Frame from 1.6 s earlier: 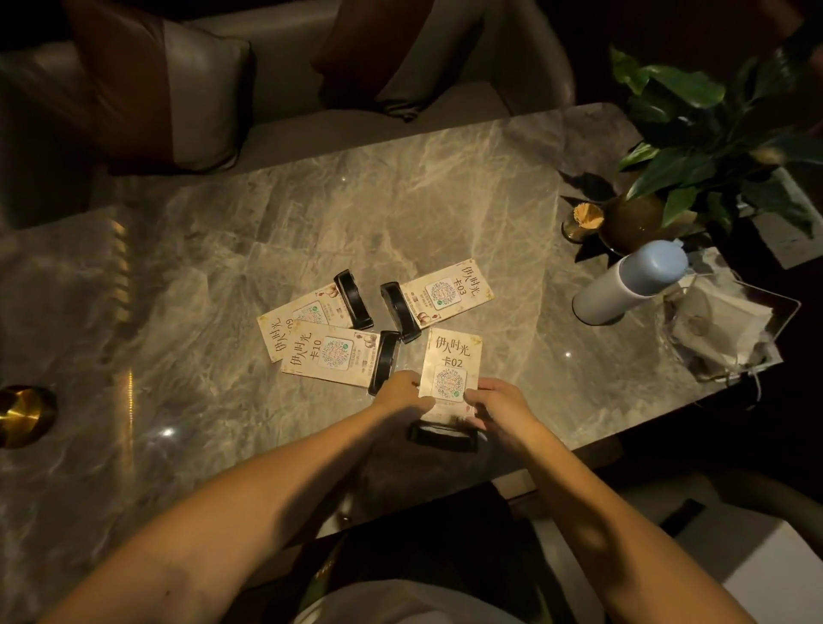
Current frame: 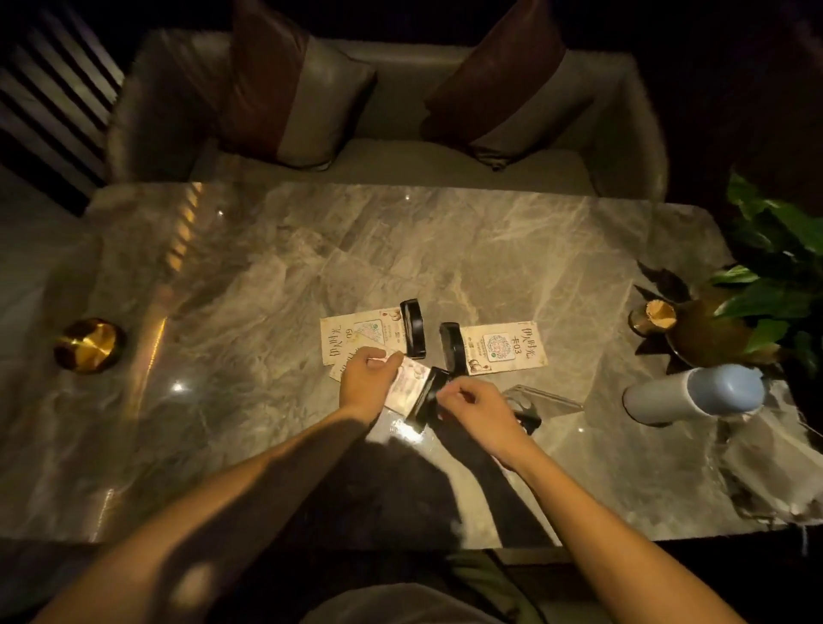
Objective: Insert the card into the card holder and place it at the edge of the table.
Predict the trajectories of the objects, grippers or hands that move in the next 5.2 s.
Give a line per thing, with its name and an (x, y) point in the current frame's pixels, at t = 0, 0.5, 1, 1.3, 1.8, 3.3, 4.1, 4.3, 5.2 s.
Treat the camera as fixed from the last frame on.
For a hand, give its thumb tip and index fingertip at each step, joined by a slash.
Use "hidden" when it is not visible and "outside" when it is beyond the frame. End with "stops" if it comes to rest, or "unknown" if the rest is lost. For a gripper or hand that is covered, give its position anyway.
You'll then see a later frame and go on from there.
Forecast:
card holder with card 10: (399, 386) (377, 378) (379, 388) (360, 372) (295, 369) (289, 379) stops
right hand: (437, 393)/(433, 396) (390, 384)/(398, 371) (401, 384)/(402, 369) (384, 369)/(390, 361) (323, 363)/(322, 359) (394, 328)/(384, 314) (406, 319)/(397, 308) (417, 326)/(410, 324) (544, 307)/(543, 308)

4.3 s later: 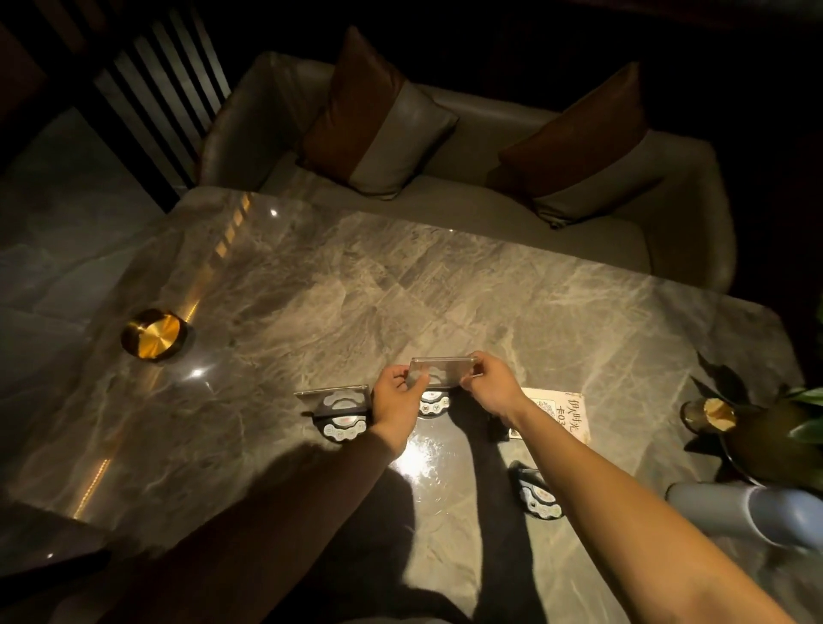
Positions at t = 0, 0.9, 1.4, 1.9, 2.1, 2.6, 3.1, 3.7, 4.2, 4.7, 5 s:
card holder with card 02: (540, 494) (540, 494) (540, 494) (540, 494) (540, 494) (540, 494) (540, 494) (540, 494) (559, 489) (607, 445) (626, 421)
card holder with card 03: (548, 416) (548, 416) (556, 415) (546, 413) (553, 403) (569, 359) (556, 372) stops
left hand: (427, 374)/(416, 373) (591, 364)/(575, 344) (583, 395)/(556, 370) (559, 400)/(554, 392) (564, 380)/(557, 373) (559, 344)/(552, 342) (552, 363)/(546, 349) (584, 465)/(584, 440) (574, 475)/(574, 475) (625, 418)/(624, 421) (645, 397)/(644, 397)
right hand: (469, 379)/(462, 376) (606, 389)/(603, 390) (601, 423)/(597, 426) (598, 412)/(585, 415) (597, 397)/(592, 392) (608, 354)/(607, 344) (588, 377)/(587, 355) (632, 457)/(624, 420) (608, 502)/(593, 487) (665, 443)/(648, 435) (683, 416)/(667, 412)

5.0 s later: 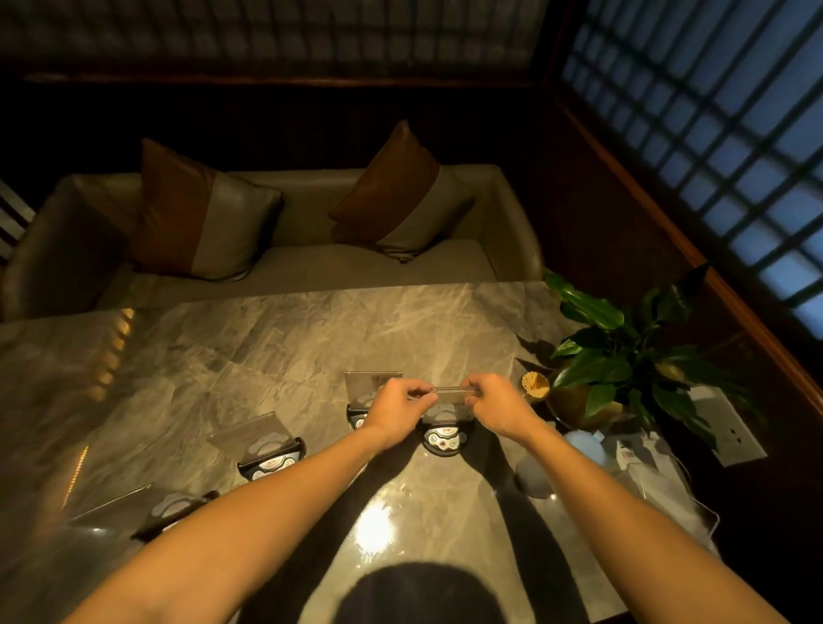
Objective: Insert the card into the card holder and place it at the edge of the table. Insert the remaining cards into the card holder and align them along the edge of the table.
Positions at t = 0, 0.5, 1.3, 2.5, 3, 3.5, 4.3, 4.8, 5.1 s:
card holder with card 02: (445, 421) (459, 414) (479, 323) (565, 264) (564, 265) (565, 264) stops
left hand: (436, 395)/(438, 395) (445, 397)/(443, 390) (463, 299)/(468, 291) (552, 260)/(550, 260) (550, 261)/(550, 261) (550, 259)/(548, 259) (532, 218)/(524, 218) (445, 240)/(415, 223) (375, 321)/(350, 296)
right hand: (474, 400)/(462, 401) (482, 387)/(477, 390) (513, 285)/(517, 288) (594, 242)/(589, 240) (591, 244)/(586, 242) (590, 246)/(586, 244) (580, 223)/(579, 207) (461, 271)/(461, 214) (401, 349)/(405, 288)

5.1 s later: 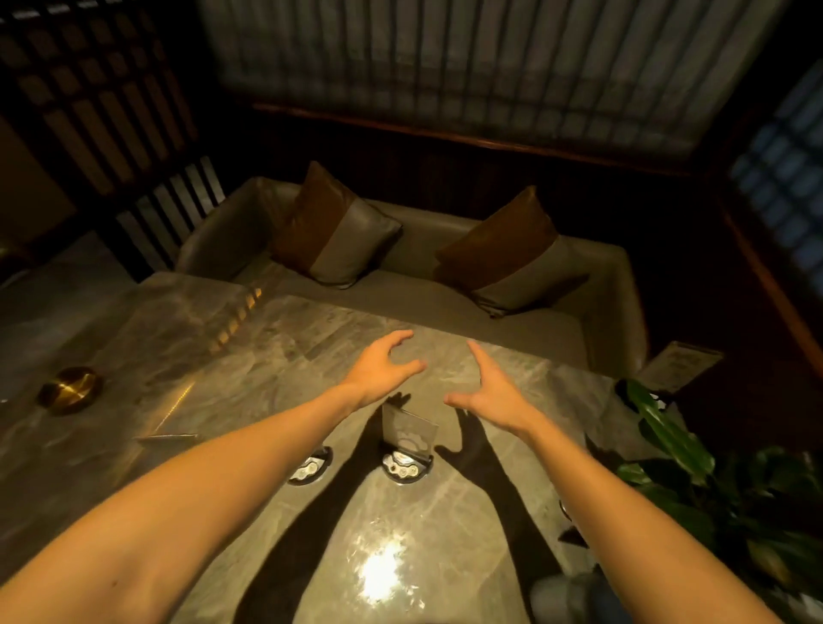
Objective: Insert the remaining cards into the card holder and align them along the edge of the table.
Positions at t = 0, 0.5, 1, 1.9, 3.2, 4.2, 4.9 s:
card holder with card 09: (309, 463) (309, 463) (309, 463) (309, 463) (309, 463) (309, 463) (272, 445)
card holder with card 03: (408, 445) (409, 442) (419, 440) (573, 362) (605, 366) stops
left hand: (423, 366)/(411, 334) (394, 432)/(401, 404) (409, 412)/(404, 412) (576, 335)/(572, 331) (605, 348)/(602, 344) (358, 331)/(341, 313) (266, 437)/(263, 413)
right hand: (441, 402)/(467, 344) (424, 444)/(423, 417) (447, 418)/(436, 413) (613, 340)/(610, 343) (647, 348)/(639, 348) (391, 360)/(405, 314) (310, 433)/(294, 430)

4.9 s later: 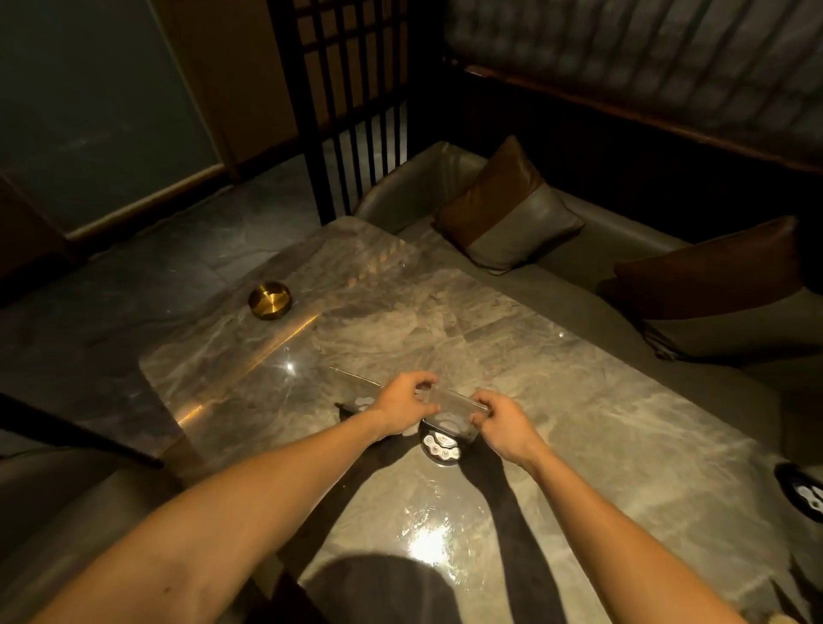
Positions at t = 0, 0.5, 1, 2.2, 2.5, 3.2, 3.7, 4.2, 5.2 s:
card holder with card 10: (358, 394) (358, 394) (358, 394) (358, 394) (358, 394) (358, 394) (358, 394) (358, 394) (442, 415)
card holder with card 09: (447, 422) (545, 421) (735, 408) (794, 426) (788, 425) (772, 429) stops
left hand: (438, 410)/(437, 384) (526, 393)/(528, 394) (698, 392)/(702, 391) (771, 407)/(775, 406) (765, 409)/(762, 396) (716, 348)/(672, 317) (469, 319)/(445, 295) (359, 362)/(346, 342) (429, 379)/(434, 377)
right hand: (477, 421)/(466, 413) (572, 409)/(564, 397) (760, 405)/(746, 400) outside outside (700, 377)/(727, 327) (477, 383)/(519, 320) (369, 410)/(400, 353) (473, 391)/(463, 383)

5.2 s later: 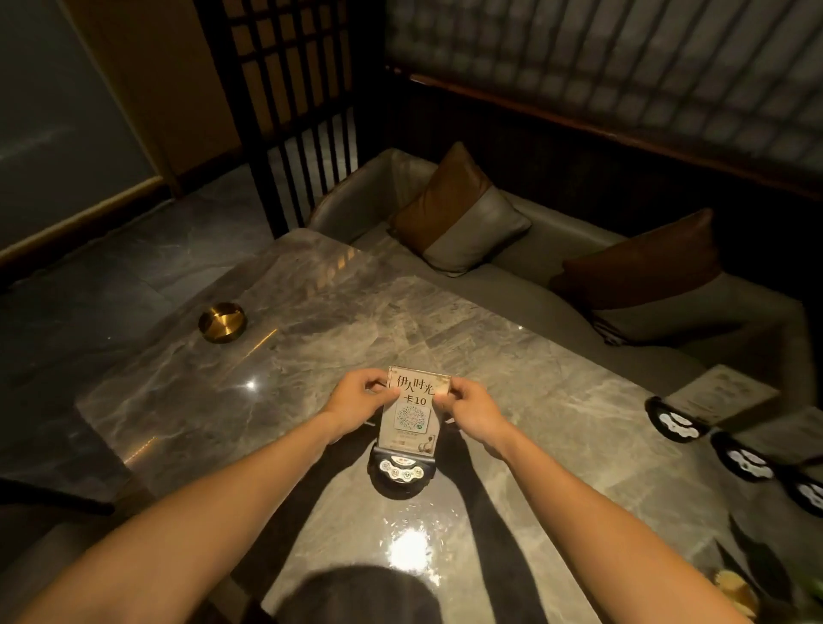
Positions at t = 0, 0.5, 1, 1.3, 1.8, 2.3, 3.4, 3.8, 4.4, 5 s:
card holder with card 10: (410, 427) (544, 410) (646, 374) (661, 368) (662, 370) (670, 371) (684, 364) (685, 361) (701, 364) (701, 364)
card holder with card 09: (705, 403) (705, 403) (705, 403) (705, 403) (705, 403) (708, 400) (720, 391) (722, 389) (740, 393) (742, 402)
left hand: (395, 392)/(400, 389) (546, 371)/(548, 370) (638, 349)/(637, 351) (651, 350)/(653, 346) (650, 354)/(652, 353) (676, 360)/(675, 351) (681, 354)/(679, 350) (680, 352)/(678, 351) (731, 373)/(726, 346) (781, 395)/(787, 378)
right hand: (439, 399)/(429, 393) (591, 386)/(583, 382) (685, 362)/(685, 365) (703, 361)/(701, 366) (699, 368)/(693, 367) (752, 392)/(737, 383) (756, 388)/(740, 376) (755, 385)/(739, 372) (801, 398)/(800, 371) outside

